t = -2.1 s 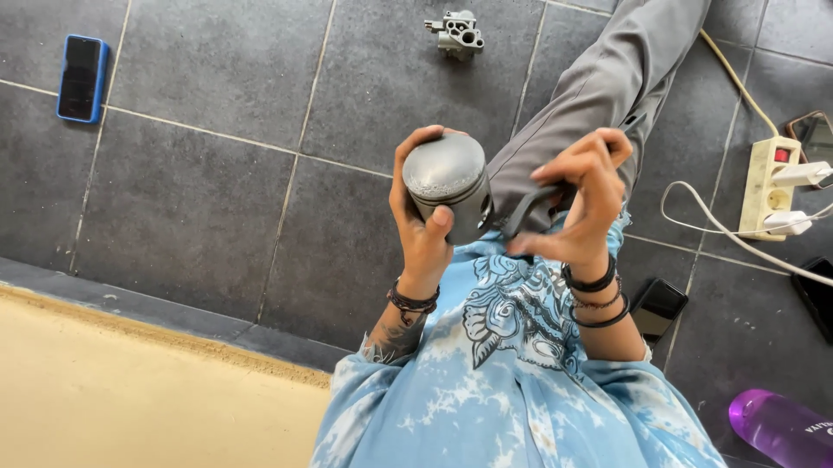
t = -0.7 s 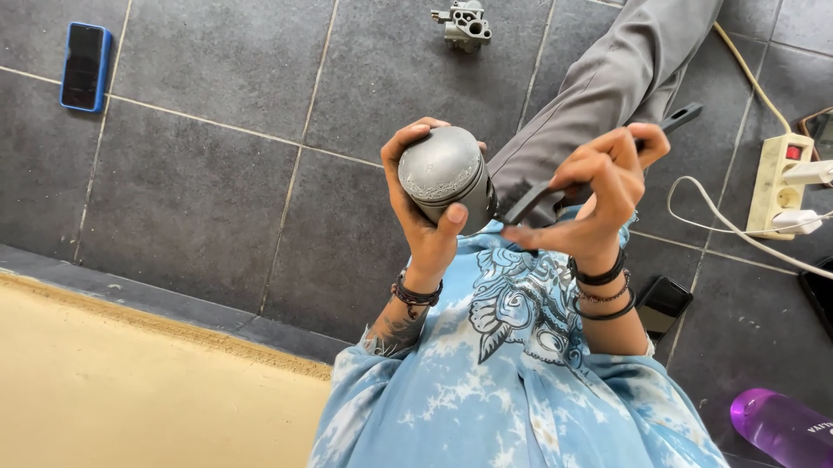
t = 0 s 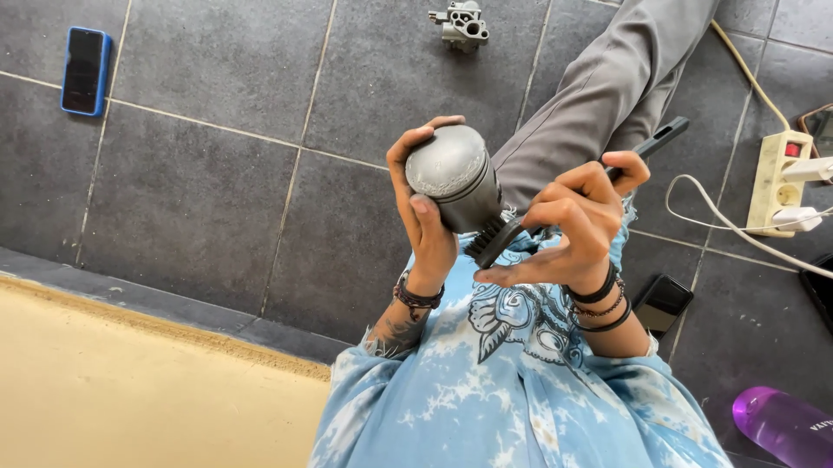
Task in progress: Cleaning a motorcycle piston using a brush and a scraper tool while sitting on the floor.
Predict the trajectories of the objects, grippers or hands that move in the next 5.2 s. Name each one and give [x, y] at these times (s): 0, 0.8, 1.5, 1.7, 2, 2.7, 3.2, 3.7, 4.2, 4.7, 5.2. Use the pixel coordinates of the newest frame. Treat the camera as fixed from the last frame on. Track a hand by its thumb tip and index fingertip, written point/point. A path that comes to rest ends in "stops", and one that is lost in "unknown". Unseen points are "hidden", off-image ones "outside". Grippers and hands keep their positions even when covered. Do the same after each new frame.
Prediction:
silver metal piston: [453, 179] [464, 184] [472, 173] [474, 180] [474, 180] [460, 174] [449, 174] [442, 171] [445, 168] [470, 224] [527, 254]
black long-handled brush: [566, 198] [564, 192] [593, 153] [588, 178] [598, 159] [596, 160] [585, 153] [549, 187] [534, 219] [581, 252] [605, 267]
left hand: [418, 195]/[431, 133] [438, 206]/[448, 139] [500, 218]/[445, 158] [498, 222]/[447, 159] [498, 228]/[448, 162] [490, 207]/[431, 120] [487, 206]/[439, 152] [470, 188]/[416, 122] [393, 139]/[458, 114] [432, 204]/[466, 223] [498, 224]/[521, 221]
right hand: [476, 274]/[539, 224] [486, 276]/[539, 217] [502, 238]/[563, 178] [484, 264]/[550, 206] [496, 250]/[559, 196] [490, 232]/[565, 181] [481, 214]/[544, 172] [466, 242]/[518, 196] [550, 213]/[529, 191] [598, 236]/[570, 241] [630, 238]/[595, 234]

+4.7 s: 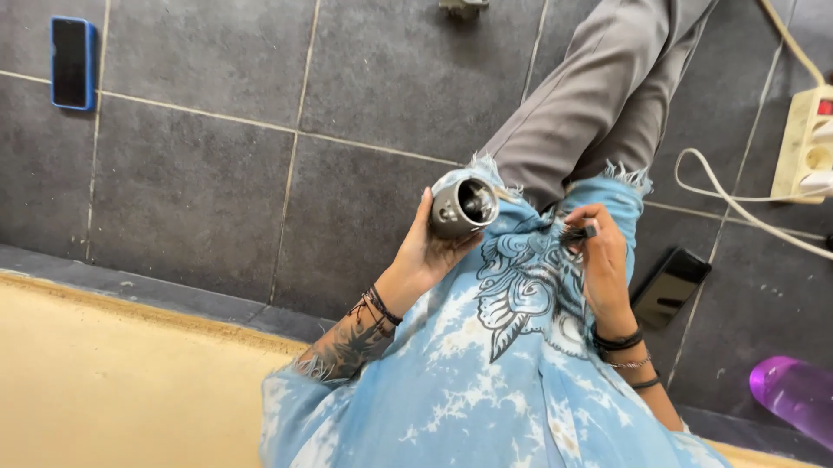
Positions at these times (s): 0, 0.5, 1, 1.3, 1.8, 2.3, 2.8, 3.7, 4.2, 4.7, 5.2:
silver metal piston: [465, 208] [524, 238] [535, 219] [491, 211] [399, 161] [448, 196] [430, 190] [457, 199] [445, 208] [471, 219] [443, 196]
black long-handled brush: [581, 234] [604, 250] [586, 245] [574, 226] [544, 153] [529, 181] [517, 212] [543, 197] [525, 180] [549, 181] [520, 216]
left hand: [425, 189]/[461, 207] [492, 208]/[517, 204] [521, 247]/[526, 189] [507, 239]/[487, 187] [377, 173]/[410, 146] [470, 242]/[440, 144] [455, 245]/[416, 167] [473, 245]/[437, 147] [481, 251]/[430, 178] [508, 259]/[463, 190] [490, 227]/[435, 169]
right hand: [598, 218]/[569, 223] [631, 221]/[594, 216] [605, 241]/[577, 222] [535, 270]/[557, 218] [553, 155]/[552, 138] [516, 195]/[524, 184] [499, 214]/[517, 210] [531, 216]/[555, 177] [519, 203]/[529, 156] [544, 203]/[557, 155] [525, 228]/[534, 185]

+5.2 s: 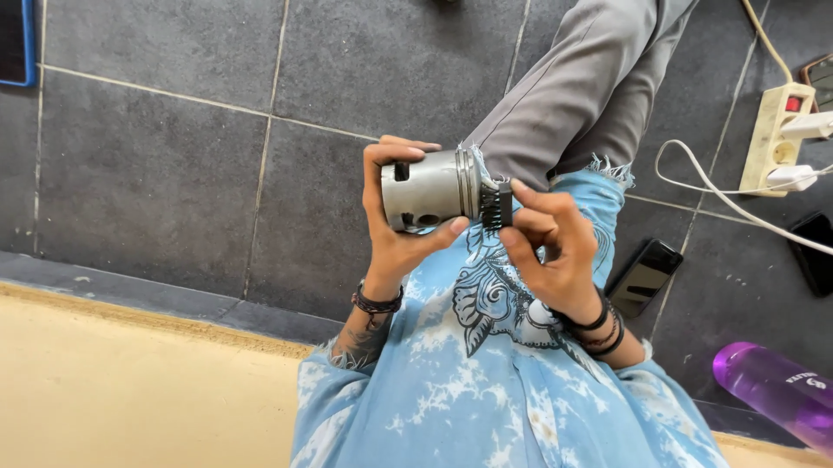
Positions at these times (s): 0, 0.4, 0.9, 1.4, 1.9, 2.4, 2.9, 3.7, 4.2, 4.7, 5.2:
silver metal piston: [431, 190] [412, 180] [439, 196] [447, 205] [427, 191] [450, 208] [408, 196] [415, 203] [429, 218] [431, 181] [448, 211]
black long-handled brush: [508, 211] [489, 218] [516, 197] [518, 190] [502, 233] [524, 221] [489, 243] [497, 249] [512, 192] [508, 162] [541, 201]
left hand: [479, 222]/[423, 161] [459, 204]/[398, 152] [484, 232]/[430, 163] [487, 249]/[443, 172] [449, 222]/[416, 152] [473, 245]/[444, 166] [405, 226]/[401, 160] [432, 252]/[409, 167] [453, 263]/[423, 183] [416, 212]/[425, 149] [461, 245]/[448, 176]
right hand: [512, 223]/[522, 179] [488, 228]/[497, 185] [508, 223]/[530, 172] [517, 215]/[537, 164] [498, 241]/[514, 201] [509, 233]/[537, 190] [483, 239]/[488, 208] [493, 240]/[496, 210] [511, 211]/[513, 169] [520, 181]/[519, 131] [546, 295]/[511, 182]

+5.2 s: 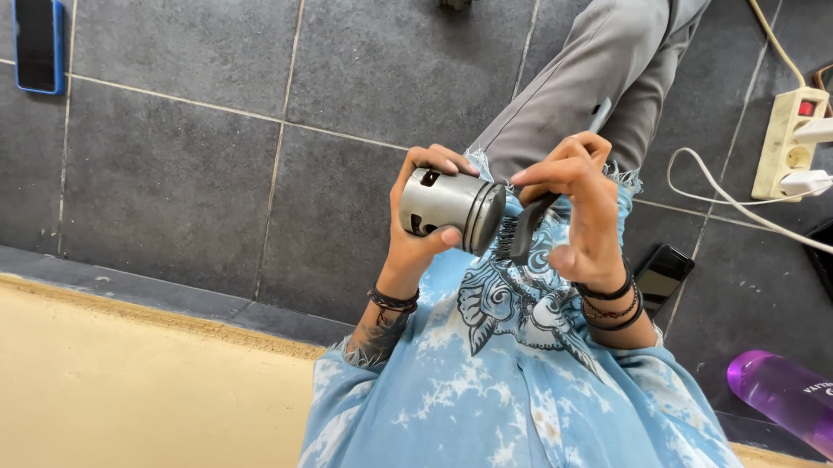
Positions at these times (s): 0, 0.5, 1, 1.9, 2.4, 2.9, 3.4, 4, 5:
silver metal piston: [452, 209] [440, 227] [445, 239] [462, 235] [468, 235] [446, 231] [435, 231] stops
black long-handled brush: [543, 199] [546, 197] [559, 166] [553, 204] [560, 214] [550, 200] [529, 229] [521, 228] [503, 252]
left hand: [464, 242]/[452, 175] [465, 264]/[441, 198] [468, 276]/[447, 207] [485, 271]/[469, 208] [488, 272]/[476, 210] [461, 266]/[445, 200] [442, 266]/[431, 199] [443, 258]/[426, 190] [442, 271]/[438, 197]
right hand: [548, 291]/[514, 181] [502, 292]/[530, 192] [502, 246]/[542, 157] [512, 299]/[538, 210] [530, 298]/[545, 213] [515, 270]/[536, 194] [493, 302]/[516, 223] [483, 315]/[507, 223] [477, 329]/[498, 230]

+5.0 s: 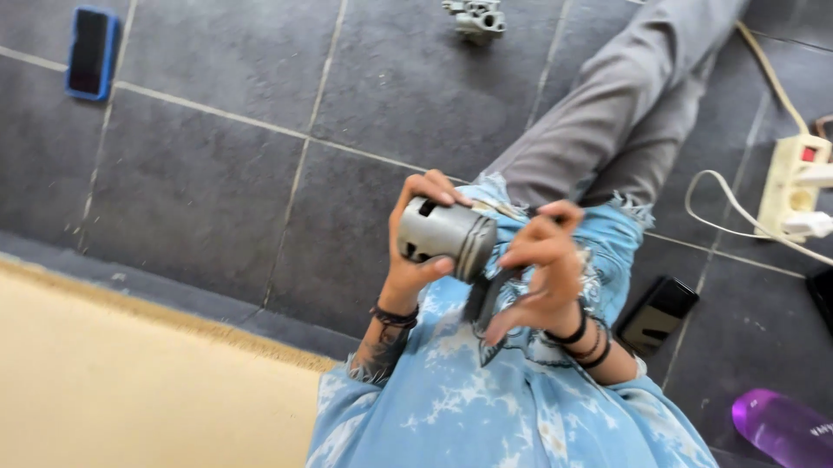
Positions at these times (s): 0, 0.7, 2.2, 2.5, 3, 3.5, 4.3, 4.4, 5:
silver metal piston: [446, 237] [457, 241] [434, 235] [436, 235] [447, 238] [440, 236] [436, 229] stops
black long-handled brush: [514, 264] [554, 219] [528, 238] [534, 223] [538, 235] [547, 220] [538, 218] [551, 191] [531, 225]
left hand: [456, 277]/[454, 208] [469, 269]/[452, 211] [435, 264]/[428, 205] [439, 262]/[428, 204] [452, 266]/[442, 209] [446, 263]/[433, 206] [441, 249]/[429, 201] [445, 248]/[427, 197] [438, 249]/[427, 199]
right hand: [486, 336]/[510, 243] [505, 289]/[534, 213] [480, 309]/[504, 225] [483, 275]/[514, 206] [477, 309]/[508, 230] [486, 281]/[517, 216] [463, 289]/[497, 218] [467, 266]/[507, 195] [463, 298]/[487, 227]

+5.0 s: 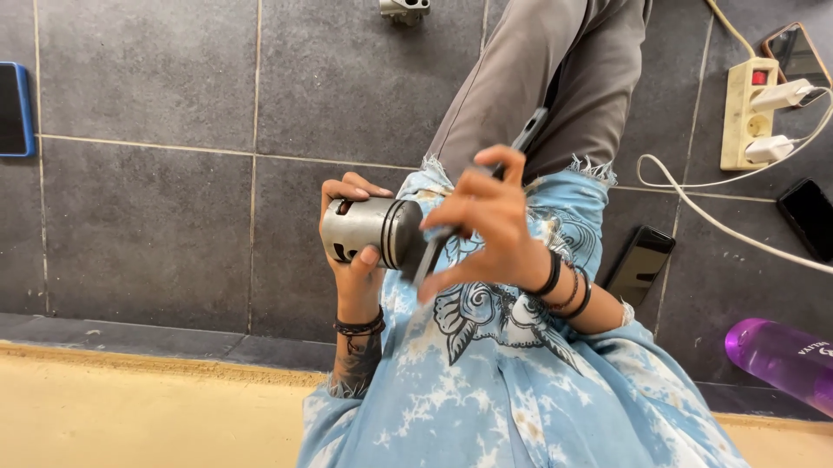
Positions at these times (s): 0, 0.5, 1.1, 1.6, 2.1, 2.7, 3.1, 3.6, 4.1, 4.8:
silver metal piston: [371, 233] [377, 235] [387, 231] [392, 232] [384, 232] [390, 235] [391, 239] [398, 238] [410, 241] [414, 232]
black long-handled brush: [466, 211] [482, 197] [497, 189] [488, 213] [499, 185] [503, 184] [503, 185] [501, 213] [508, 217] [505, 222]
left hand: [373, 255]/[360, 202] [380, 254]/[367, 201] [394, 264]/[375, 205] [392, 266]/[380, 205] [386, 264]/[371, 204] [391, 262]/[381, 207] [389, 262]/[382, 205] [395, 267]/[392, 209] [409, 263]/[405, 211] [419, 256]/[409, 203]
right hand: [412, 297]/[424, 220] [423, 284]/[442, 198] [428, 276]/[447, 201] [425, 296]/[449, 213] [430, 273]/[451, 199] [442, 252]/[466, 180] [443, 247]/[467, 176] [458, 278]/[467, 210] [471, 282]/[475, 212] [470, 283]/[472, 216]

